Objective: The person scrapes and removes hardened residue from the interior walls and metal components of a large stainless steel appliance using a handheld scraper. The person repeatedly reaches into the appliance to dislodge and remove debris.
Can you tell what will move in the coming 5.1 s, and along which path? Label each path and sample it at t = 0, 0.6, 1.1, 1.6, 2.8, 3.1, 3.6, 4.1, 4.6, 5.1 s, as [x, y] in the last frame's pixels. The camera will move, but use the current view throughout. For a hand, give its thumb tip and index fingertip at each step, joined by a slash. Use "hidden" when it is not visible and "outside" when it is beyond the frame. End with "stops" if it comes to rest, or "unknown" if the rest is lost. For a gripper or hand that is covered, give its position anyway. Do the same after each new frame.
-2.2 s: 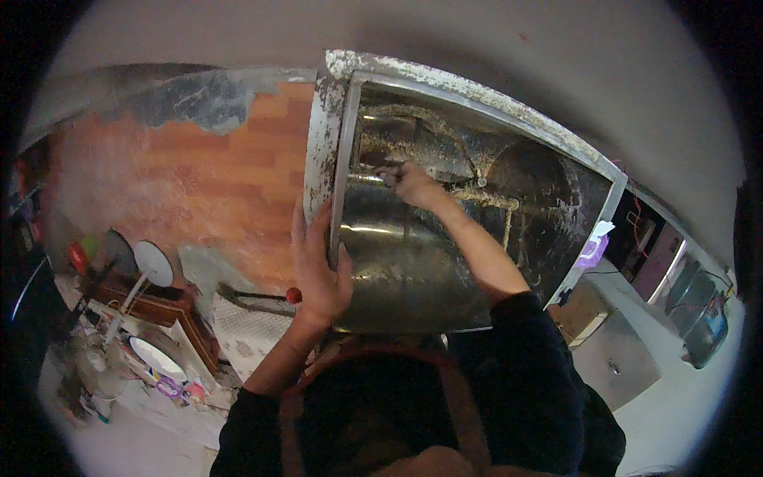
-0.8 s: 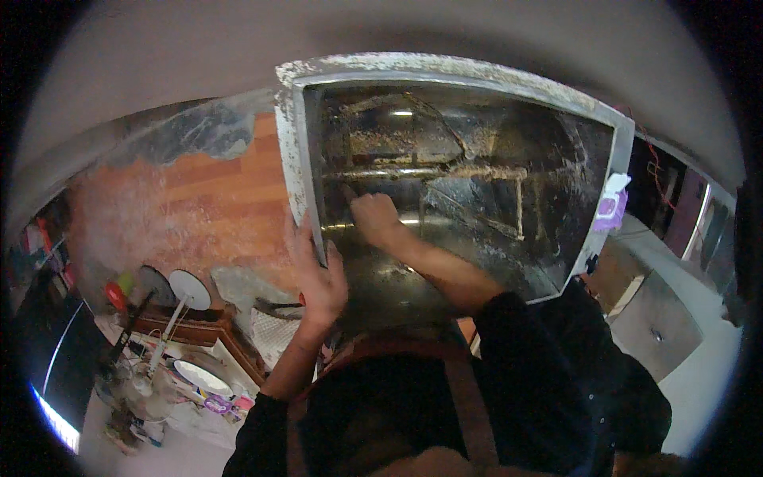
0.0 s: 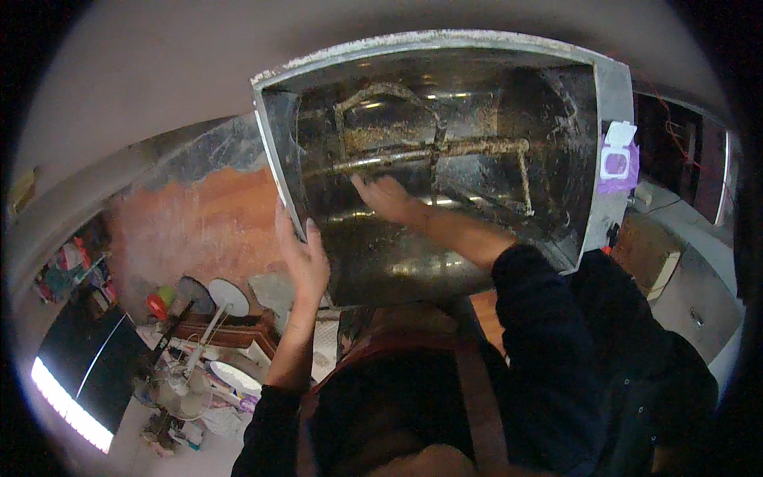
small gray metal scouring scraper: [361, 180] [361, 173] [359, 168] [358, 161] [416, 158] [420, 156] [434, 156] [429, 156] [412, 160] [382, 171]
left hand: [308, 225]/[291, 203] [313, 220]/[296, 199] [314, 221]/[295, 198] [319, 217]/[299, 191] [325, 228]/[301, 196] [327, 230]/[304, 195] [334, 230]/[310, 193] stops
right hand: [369, 199]/[354, 181] [370, 187]/[364, 174] [361, 179]/[365, 176] [357, 167]/[363, 169] [413, 170]/[422, 163] [418, 172]/[429, 168] [418, 173]/[433, 170] [418, 172]/[423, 171] [403, 170]/[414, 173] [385, 185]/[394, 181]

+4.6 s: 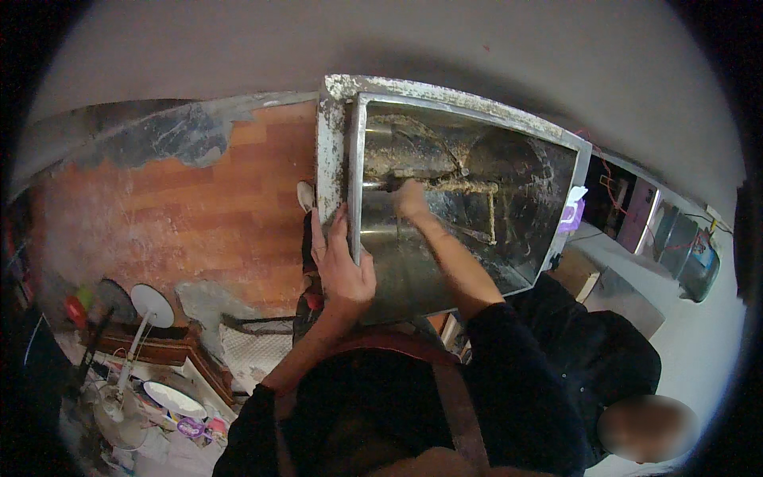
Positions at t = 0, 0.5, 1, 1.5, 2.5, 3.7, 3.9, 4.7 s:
small gray metal scouring scraper: [396, 185] [367, 191] [427, 188] [400, 194] [414, 181] [409, 182] stops
right hand: [386, 193]/[396, 197] [369, 205]/[375, 202] [413, 196]/[413, 200] [391, 210]/[398, 198] [415, 193]/[412, 190] [412, 199]/[414, 197] [408, 197]/[409, 194] [403, 198]/[401, 191]

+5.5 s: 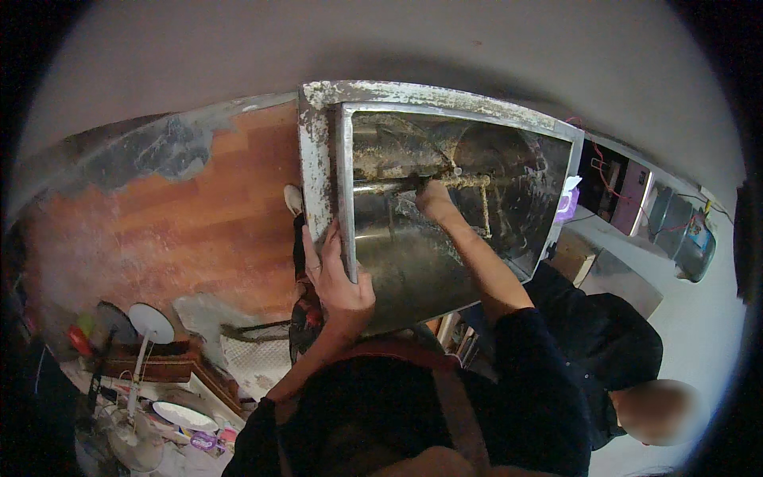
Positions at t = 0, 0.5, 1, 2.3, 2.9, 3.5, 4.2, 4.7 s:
small gray metal scouring scraper: [421, 184] [358, 190] [374, 176] [343, 194] [402, 187] [390, 183] [392, 184] [388, 172]
left hand: [353, 267]/[334, 230] [359, 265]/[336, 226] [352, 267]/[328, 227] [346, 266]/[321, 229] [333, 262]/[315, 231] [330, 253]/[313, 229] [332, 257]/[317, 229] [339, 255]/[322, 225]
right hand: [417, 198]/[421, 199] [353, 209]/[360, 206] [374, 194]/[372, 190] [349, 215]/[353, 209] [401, 205]/[400, 201] [396, 194]/[396, 193] [402, 195]/[401, 192] [401, 191]/[402, 189]

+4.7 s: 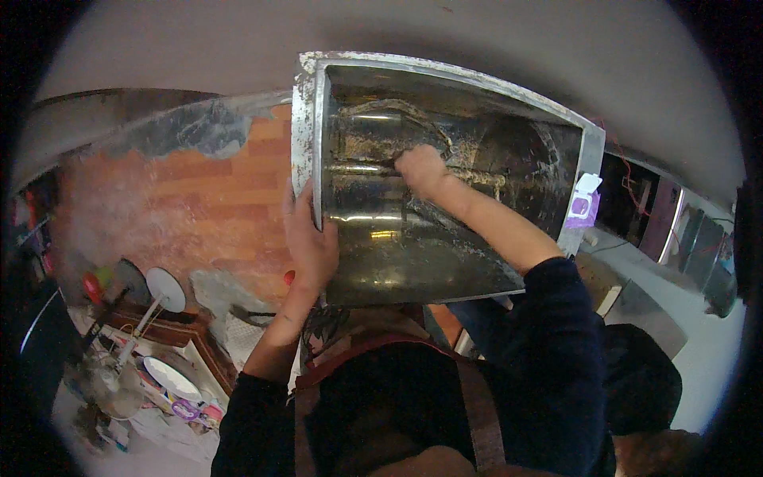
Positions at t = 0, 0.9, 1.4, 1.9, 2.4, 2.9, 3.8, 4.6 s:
small gray metal scouring scraper: [398, 159] [373, 184] [418, 183] [389, 183] [407, 188] [407, 166] [427, 196] [425, 197]
right hand: [409, 178]/[411, 177] [389, 182]/[388, 177] [416, 185]/[427, 188] [391, 194]/[397, 190] [411, 200]/[415, 198] [415, 178]/[414, 179] [428, 205]/[430, 205] [427, 202]/[434, 199]

